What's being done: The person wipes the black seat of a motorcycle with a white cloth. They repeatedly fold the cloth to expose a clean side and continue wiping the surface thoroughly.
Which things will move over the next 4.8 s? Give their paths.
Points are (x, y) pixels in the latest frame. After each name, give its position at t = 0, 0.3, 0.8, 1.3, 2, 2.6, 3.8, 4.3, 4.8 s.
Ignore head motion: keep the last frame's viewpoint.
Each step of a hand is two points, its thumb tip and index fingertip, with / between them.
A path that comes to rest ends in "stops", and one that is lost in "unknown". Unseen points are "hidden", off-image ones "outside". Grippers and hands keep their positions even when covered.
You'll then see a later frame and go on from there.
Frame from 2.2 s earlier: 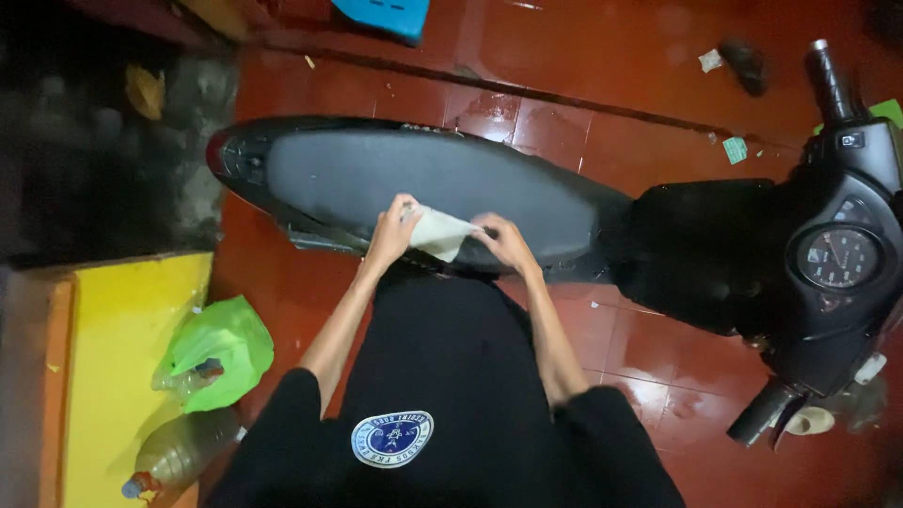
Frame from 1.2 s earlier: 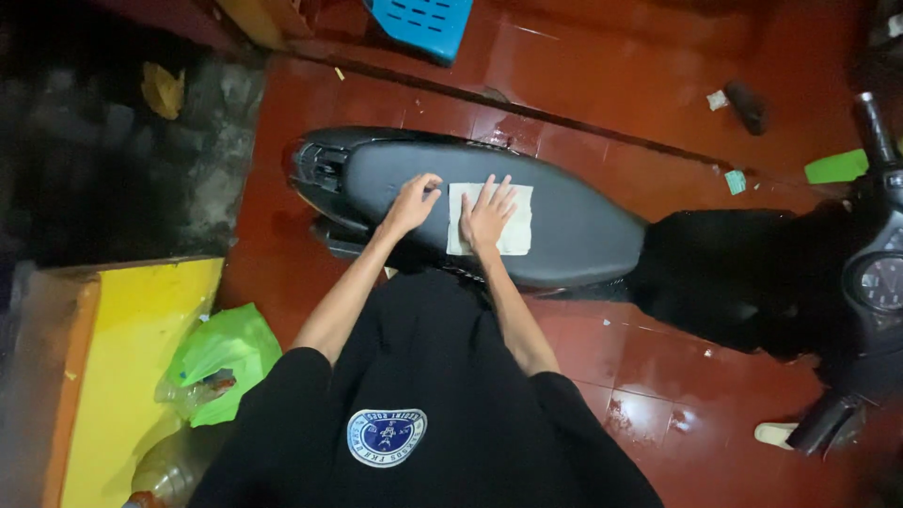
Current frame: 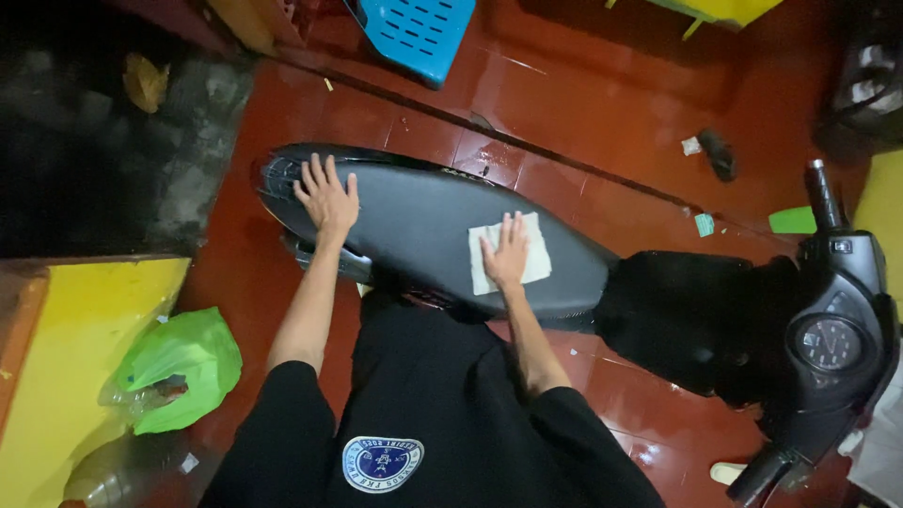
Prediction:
white cloth: (509, 254) (562, 277) (577, 284) (570, 294) (495, 274) (418, 232) (563, 300) (565, 314) (522, 294)
left hand: (353, 176)/(330, 157) (347, 168)/(324, 153) (350, 153)/(333, 139) (358, 159)/(339, 144) (382, 182)/(370, 156) (386, 187)/(373, 160) (371, 179)/(356, 153) (379, 186)/(363, 156) (391, 184)/(369, 151)
right hand: (478, 237)/(505, 212) (536, 255)/(567, 238) (585, 263)/(622, 274) (574, 273)/(603, 295) (483, 244)/(514, 248) (380, 250)/(391, 212) (530, 327)/(537, 286) (522, 325)/(555, 293) (478, 312)/(496, 273)

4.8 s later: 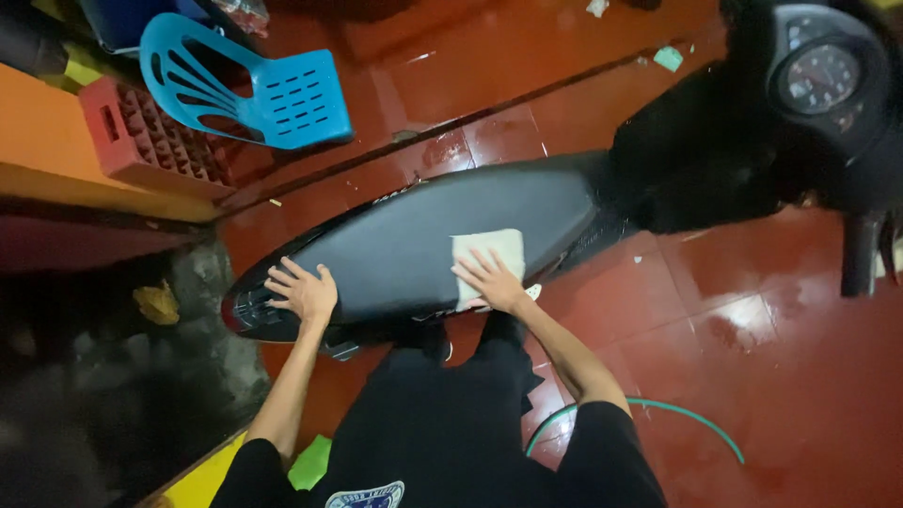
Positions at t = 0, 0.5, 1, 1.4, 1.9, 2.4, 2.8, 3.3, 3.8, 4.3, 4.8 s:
white cloth: (488, 268) (391, 300) (398, 285) (432, 297) (479, 266) (453, 249) (420, 238) (417, 243) (430, 283) (375, 234) (392, 240)
left hand: (321, 270)/(284, 261) (332, 276)/(296, 269) (360, 282)/(360, 272) (423, 280)/(421, 255) (473, 255)/(468, 234) (442, 244)/(437, 241) (414, 237)/(400, 239) (405, 257)/(391, 240) (409, 286)/(401, 275) (351, 234)/(343, 242) (339, 269)/(322, 260)
right hand: (466, 311)/(453, 269) (365, 343)/(337, 326) (397, 318)/(388, 275) (426, 307)/(433, 266) (481, 253)/(491, 246) (457, 234)/(458, 222) (448, 223)/(446, 215) (455, 239)/(456, 232) (456, 263)/(454, 248) (365, 192)/(351, 181) (371, 254)/(359, 232)

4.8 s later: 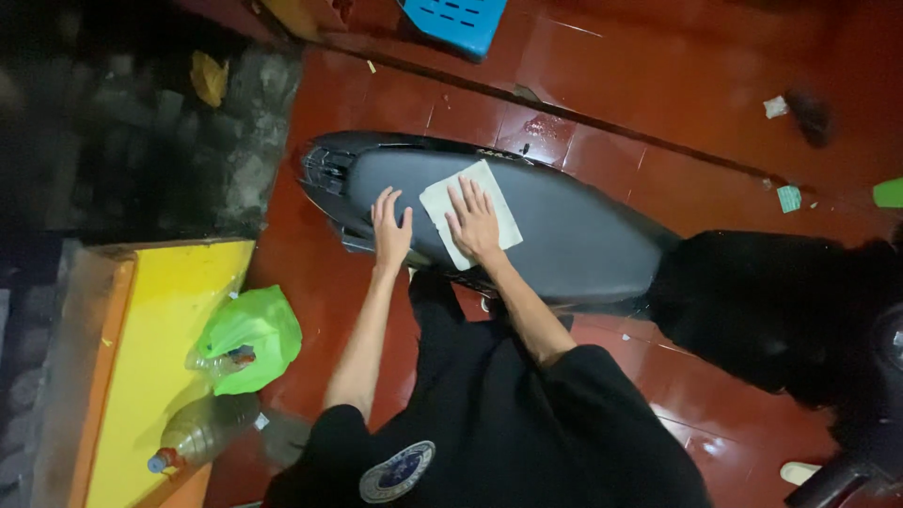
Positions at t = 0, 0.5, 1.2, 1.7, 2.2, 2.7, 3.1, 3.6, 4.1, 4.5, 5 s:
white cloth: (471, 213) (572, 255) (497, 236) (491, 208) (486, 220) (599, 257) (588, 267) (558, 249) (468, 234) (453, 240) (447, 235)
left hand: (410, 207)/(402, 189) (480, 242)/(493, 225) (447, 202)/(427, 141) (429, 192)/(376, 163) (418, 203)/(383, 191) (501, 273)/(508, 248) (484, 295)/(512, 282) (473, 256)/(492, 230) (424, 216)/(407, 187) (438, 253)/(431, 227) (427, 247)/(428, 220)
right hand: (446, 212)/(448, 185) (557, 239)/(582, 228) (479, 225)/(483, 217) (461, 219)/(463, 196) (475, 249)/(458, 228) (584, 244)/(610, 240) (565, 256)/(584, 242) (525, 242)/(532, 232) (453, 254)/(447, 235) (466, 241)/(469, 213) (464, 246)/(479, 221)

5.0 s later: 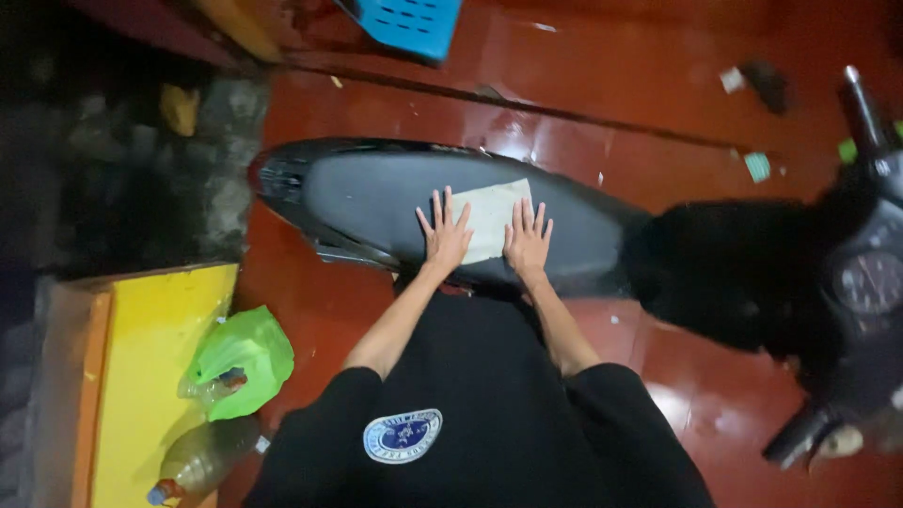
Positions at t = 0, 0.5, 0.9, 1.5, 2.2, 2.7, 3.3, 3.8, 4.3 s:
white cloth: (488, 219) (536, 244) (537, 234) (562, 244) (452, 221) (541, 242) (647, 233) (633, 262) (565, 275)
left hand: (471, 232)/(469, 206) (491, 249)/(499, 223) (445, 222)/(437, 188) (443, 212)/(418, 182) (429, 203)/(415, 179) (422, 197)/(404, 172) (460, 197)/(446, 168) (508, 225)/(512, 197) (511, 237)/(517, 207)
right hand: (505, 227)/(516, 202) (535, 234)/(558, 217) (505, 225)/(531, 199) (534, 254)/(538, 223) (421, 250)/(420, 213) (510, 255)/(513, 225) (628, 212)/(653, 202) (633, 251)/(662, 258) (560, 264)/(585, 280)

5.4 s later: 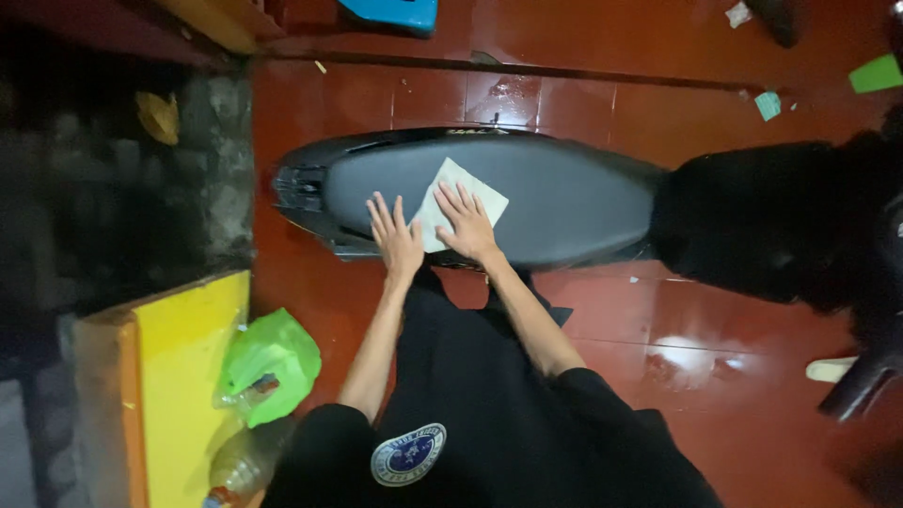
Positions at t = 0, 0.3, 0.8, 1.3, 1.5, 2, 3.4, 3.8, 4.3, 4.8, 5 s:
white cloth: (457, 206) (528, 202) (571, 200) (467, 167) (393, 163) (431, 193) (501, 217) (546, 239) (513, 275) (423, 201) (427, 196)
left hand: (416, 222)/(398, 196) (407, 207)/(377, 186) (405, 201)/(379, 185) (414, 206)/(386, 187) (426, 208)/(401, 193) (435, 245)/(434, 232) (491, 218)/(498, 211) (520, 227)/(534, 220) (465, 260)/(471, 248) (356, 254)/(355, 247) (347, 258)/(349, 252)
right hand: (436, 228)/(435, 190) (510, 204)/(526, 177) (544, 199)/(561, 169) (441, 161)/(450, 140) (365, 164)/(377, 152) (405, 196)/(406, 162) (509, 225)/(511, 189) (560, 245)/(561, 236) (509, 249)/(509, 230) (372, 221)/(386, 192) (394, 197)/(398, 173)

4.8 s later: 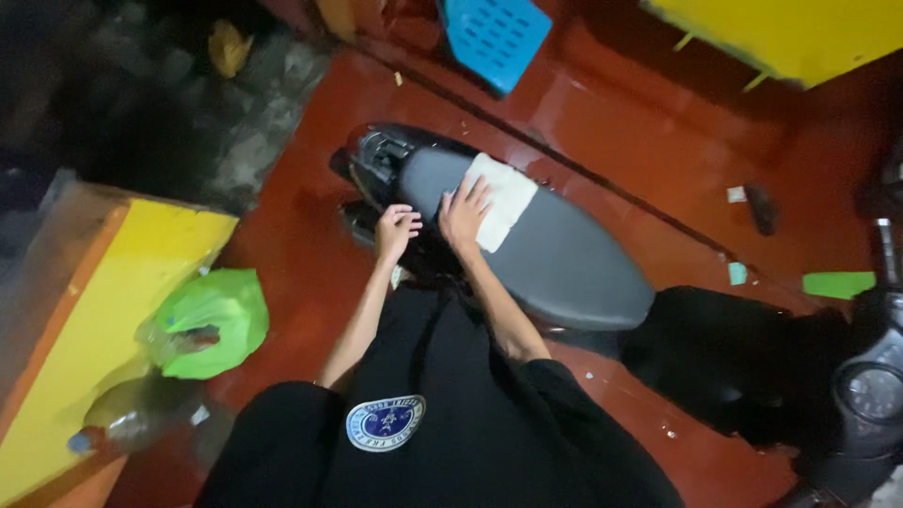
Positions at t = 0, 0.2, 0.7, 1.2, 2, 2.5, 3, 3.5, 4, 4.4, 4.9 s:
white cloth: (494, 200) (497, 199) (515, 213) (608, 279) (566, 264) (499, 190) (465, 176) (565, 245) (581, 269) (545, 245) (482, 200)
left hand: (409, 215)/(411, 210) (404, 213)/(407, 209) (433, 184)/(437, 173) (464, 202)/(448, 153) (466, 207)/(449, 159) (452, 193)/(449, 159) (419, 171)/(407, 149) (415, 164)/(408, 141) (411, 161)/(401, 137) (425, 161)/(415, 133) (442, 169)/(433, 139)
right hand: (444, 193)/(466, 177) (471, 184)/(484, 167) (485, 213)/(500, 190) (581, 267)/(605, 255) (542, 242)/(577, 241) (460, 175)/(494, 161) (437, 177)/(441, 151) (539, 242)/(550, 222) (557, 262)/(569, 246) (514, 240)/(518, 221) (454, 208)/(453, 185)

